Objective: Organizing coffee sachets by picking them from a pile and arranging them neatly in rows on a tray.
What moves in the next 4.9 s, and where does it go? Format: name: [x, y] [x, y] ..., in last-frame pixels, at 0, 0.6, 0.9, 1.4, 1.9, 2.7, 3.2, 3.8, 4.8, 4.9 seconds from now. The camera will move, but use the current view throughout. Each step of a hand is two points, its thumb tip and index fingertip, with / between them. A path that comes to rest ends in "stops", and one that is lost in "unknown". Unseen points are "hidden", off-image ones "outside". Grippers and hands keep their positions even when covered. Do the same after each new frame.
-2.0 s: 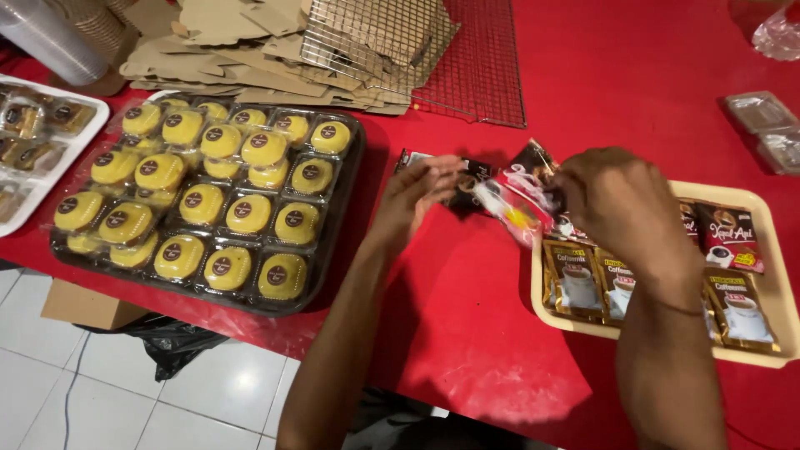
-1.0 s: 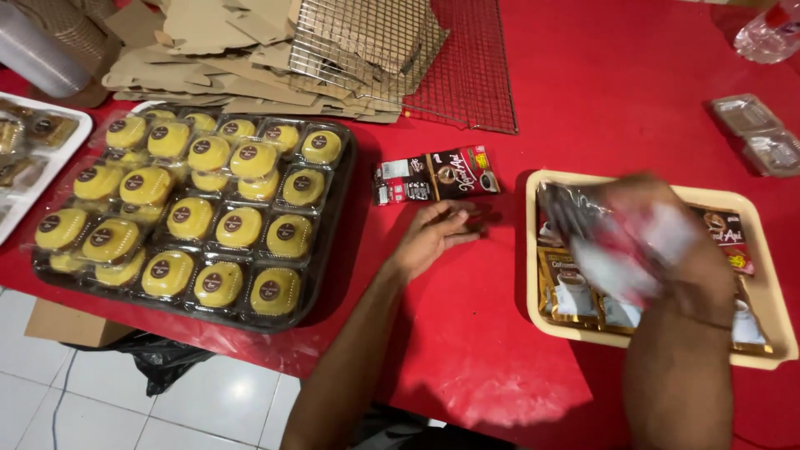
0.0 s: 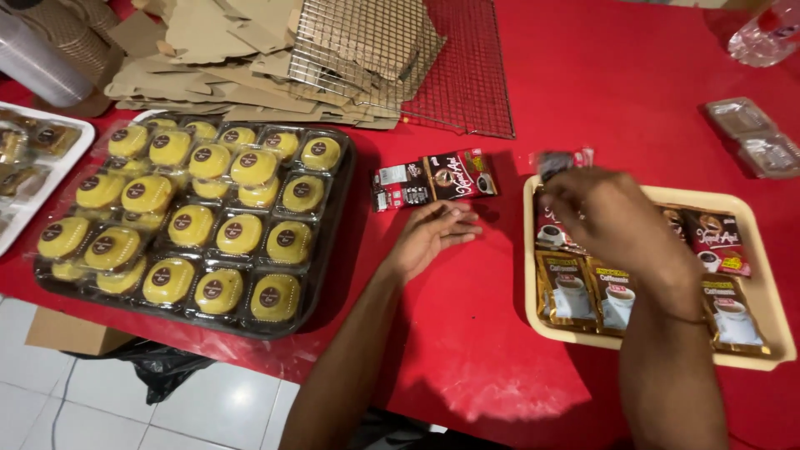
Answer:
black and red Kapal Api coffee sachet: [562, 169] [500, 218] [490, 221] [492, 237] [502, 252] [471, 317] [484, 324] [471, 354] [401, 314] [399, 319]
left hand: [456, 216]/[467, 212] [450, 210]/[467, 201] [475, 234]/[480, 214] [485, 244]/[480, 246] [487, 265]/[485, 274] [478, 307]/[461, 325] [486, 323]/[463, 351] [484, 373]/[471, 367] [405, 368]/[384, 362] [395, 372]/[379, 351]
right hand: [546, 203]/[546, 204] [538, 205]/[531, 212] [518, 211]/[518, 217] [492, 203]/[486, 216] [499, 209]/[497, 229] [454, 284]/[460, 293] [472, 275]/[484, 292] [483, 312]/[477, 298] [427, 312]/[424, 306] [422, 310]/[420, 307]

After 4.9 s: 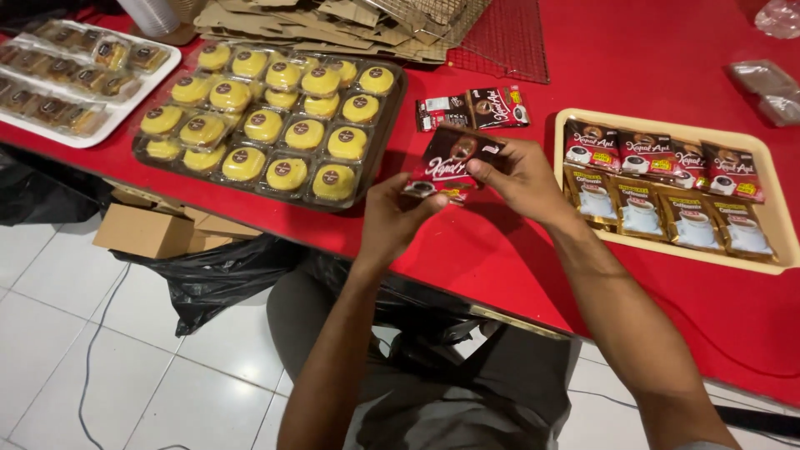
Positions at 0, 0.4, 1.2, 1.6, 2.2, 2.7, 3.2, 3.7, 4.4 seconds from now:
black and red Kapal Api coffee sachet: [451, 164] [472, 175] [575, 109] [692, 116] [719, 144] [710, 144] [716, 150] [744, 156] [739, 145]
left hand: [447, 200]/[433, 187] [460, 194]/[448, 198] [544, 103]/[543, 125] [667, 102]/[655, 119] [686, 166]/[695, 123] [676, 163]/[681, 134] [677, 165]/[678, 140] [674, 170]/[689, 143] [667, 172]/[681, 148]
right hand: [470, 165]/[468, 162] [492, 160]/[486, 165] [599, 102]/[592, 118] [720, 116]/[722, 132] [744, 148]/[739, 152] [731, 154]/[740, 141] [756, 152]/[748, 135] [787, 157]/[764, 159] [720, 174]/[735, 159]

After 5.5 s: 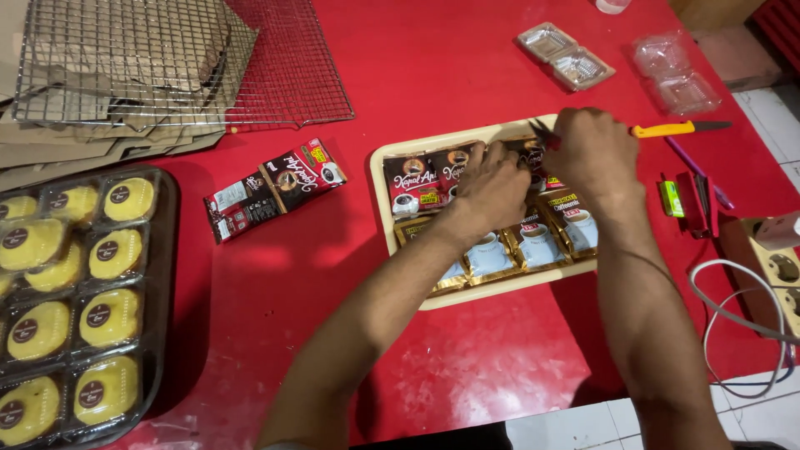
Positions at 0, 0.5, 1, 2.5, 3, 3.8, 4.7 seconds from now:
black and red Kapal Api coffee sachet: [458, 166] [458, 166] [481, 184] [491, 172] [500, 170] [493, 170] [493, 170]
left hand: [519, 208]/[514, 181] [522, 212]/[513, 196] [496, 202]/[495, 160] [459, 208]/[485, 175] [473, 213]/[493, 163] [423, 223]/[423, 184] [420, 217]/[437, 182]
right hand: [551, 159]/[558, 143] [535, 170]/[546, 151] [535, 153]/[548, 137] [509, 178]/[506, 164] [538, 156]/[539, 137] [536, 161]/[540, 144] [537, 160]/[543, 143]

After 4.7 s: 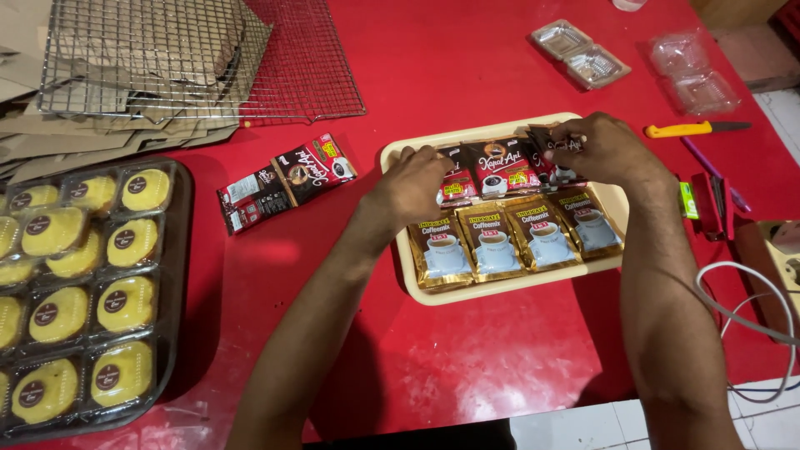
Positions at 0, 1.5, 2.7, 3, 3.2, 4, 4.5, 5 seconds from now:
black and red Kapal Api coffee sachet: [556, 156] [551, 155] [542, 164] stops
black and red Kapal Api coffee sachet: [254, 199] [254, 199] [274, 230] [265, 267] [255, 307] [239, 355] [252, 358] [254, 347]
black and red Kapal Api coffee sachet: [314, 169] [314, 169] [273, 204] [260, 254] [256, 307] [249, 371] [268, 345] [278, 334]
left hand: [429, 213]/[446, 179] [351, 171]/[321, 118] [300, 253]/[278, 205] [295, 303]/[274, 236] [288, 292]/[278, 280] [257, 310]/[264, 323] [284, 347]/[273, 341] [278, 321]/[256, 343]
right hand: [548, 158]/[555, 141] [532, 158]/[524, 138] [312, 248]/[285, 209] [310, 261]/[264, 212] [312, 285]/[305, 269] [290, 298]/[280, 306] [302, 325]/[286, 322] [301, 313]/[299, 319]

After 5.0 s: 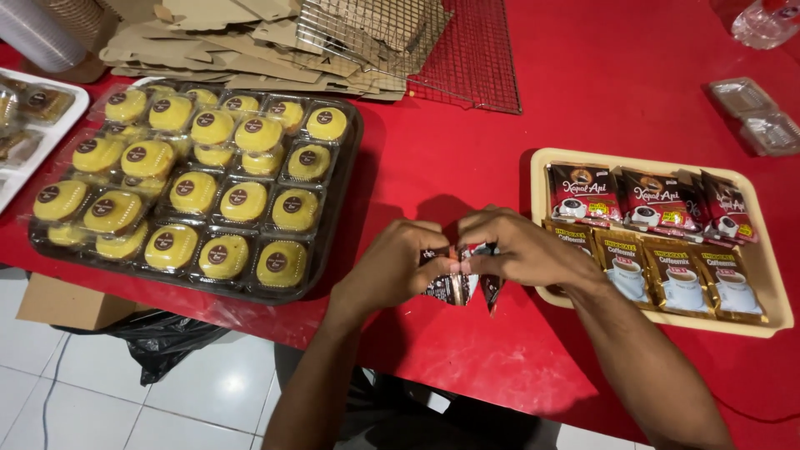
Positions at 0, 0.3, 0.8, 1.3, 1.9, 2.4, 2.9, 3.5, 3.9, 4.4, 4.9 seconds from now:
black and red Kapal Api coffee sachet: [442, 278] [445, 268] [451, 262] [462, 275] [406, 224] [452, 263] [480, 262] [549, 267] [613, 270] [531, 159] [556, 271]
black and red Kapal Api coffee sachet: [484, 271] [489, 269] [494, 261] [523, 297] [458, 177] [450, 197] stops
left hand: [458, 264]/[436, 276] [465, 250]/[449, 261] [468, 281]/[446, 255] [491, 291]/[483, 279] [382, 175]/[393, 171] [445, 189]/[505, 214] [464, 276]/[452, 241] [415, 251]/[415, 234] [422, 252]/[423, 238] [409, 233]/[422, 224] [405, 220]/[433, 216]
right hand: [464, 266]/[459, 271] [468, 255]/[466, 259] [476, 280]/[463, 256] [497, 288]/[488, 280] [452, 237]/[459, 191] [464, 231]/[460, 223] [490, 216]/[510, 241] [566, 174]/[587, 216] [587, 223]/[610, 256] [512, 182]/[529, 199] [511, 228]/[531, 260]

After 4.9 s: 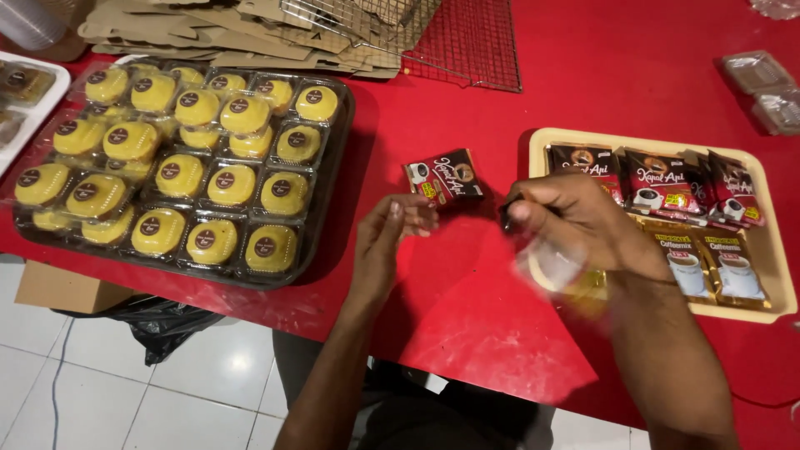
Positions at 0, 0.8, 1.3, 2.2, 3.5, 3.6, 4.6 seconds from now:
black and red Kapal Api coffee sachet: [550, 256] [491, 261] [475, 237] [471, 198] [470, 176] [505, 156] [605, 163]
left hand: [395, 202]/[426, 199] [504, 276]/[492, 273] [495, 250]/[485, 248] [421, 167]/[447, 190] [422, 139]/[446, 159] [461, 122]/[480, 142] [592, 182]/[580, 156]
right hand: [504, 211]/[524, 244] [489, 214]/[497, 239] [509, 168]/[511, 204] [512, 174]/[489, 203] [510, 177]/[495, 209] [555, 152]/[540, 191] [626, 171]/[629, 176]

